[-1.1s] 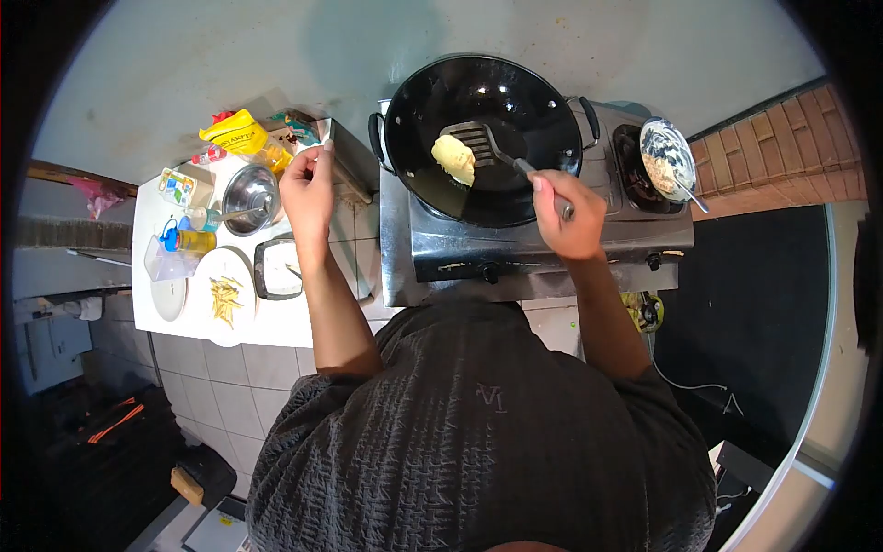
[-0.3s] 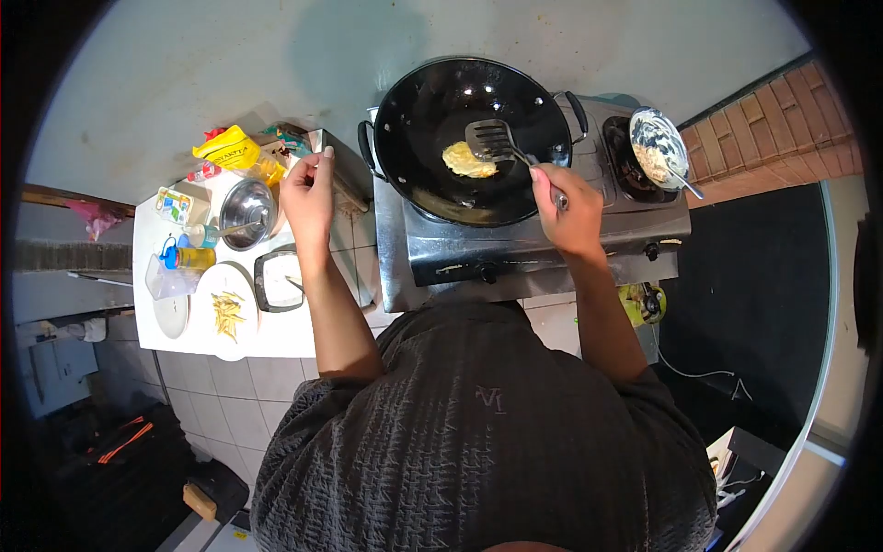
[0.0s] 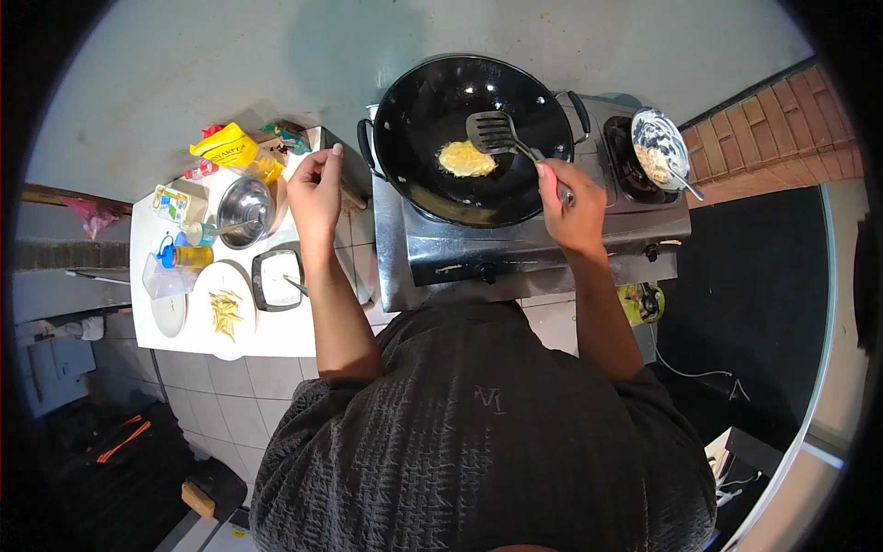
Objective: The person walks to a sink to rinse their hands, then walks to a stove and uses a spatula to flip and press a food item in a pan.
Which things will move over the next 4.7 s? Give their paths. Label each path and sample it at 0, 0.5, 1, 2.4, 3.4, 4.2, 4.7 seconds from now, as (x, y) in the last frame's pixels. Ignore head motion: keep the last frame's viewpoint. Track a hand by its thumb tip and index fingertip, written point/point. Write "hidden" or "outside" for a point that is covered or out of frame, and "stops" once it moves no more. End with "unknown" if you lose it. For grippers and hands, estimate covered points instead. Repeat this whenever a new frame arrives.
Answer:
slotted spatula: (513, 144) (517, 136) (508, 136) (529, 128) (528, 117) (542, 129) (542, 129)
golden battered fritter: (466, 160) (466, 160) (466, 160) (479, 143) (463, 146) stops
left hand: (337, 144)/(338, 153) (353, 143)/(353, 150) (355, 145)/(355, 149) (348, 146)/(349, 152) (350, 147)/(350, 152) (338, 149)/(340, 156) (328, 150)/(329, 157)
right hand: (540, 167)/(545, 160) (547, 171)/(548, 165) (529, 176)/(532, 169) (547, 144)/(553, 139) (556, 130)/(556, 128) (565, 134)/(566, 136) (556, 125)/(560, 127)

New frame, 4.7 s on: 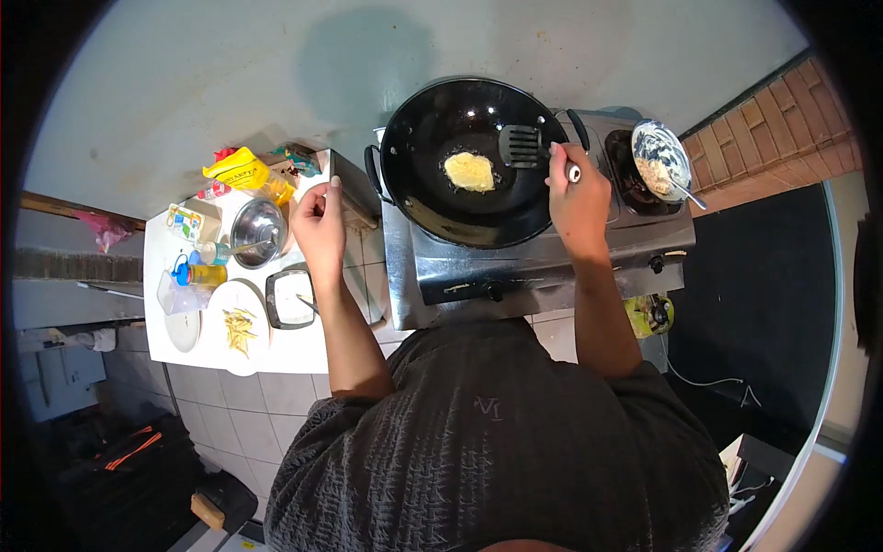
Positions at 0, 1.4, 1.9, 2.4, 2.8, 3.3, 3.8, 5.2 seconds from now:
slotted spatula: (539, 153) (549, 157) (550, 160) (518, 173) (524, 168) (535, 147) (542, 156) (521, 147)
left hand: (335, 178)/(337, 185) (356, 187)/(357, 196) (351, 224)/(351, 231) (349, 221)/(350, 228) (350, 198)/(351, 204) (360, 181)/(362, 187) (353, 174)/(355, 182) (364, 164)/(361, 174)
right hand: (553, 149)/(558, 150) (553, 166)/(558, 168) (554, 151)/(562, 159) (525, 154)/(542, 170) (533, 142)/(546, 166) (566, 131)/(559, 147) (555, 130)/(556, 149) (533, 139)/(538, 152)

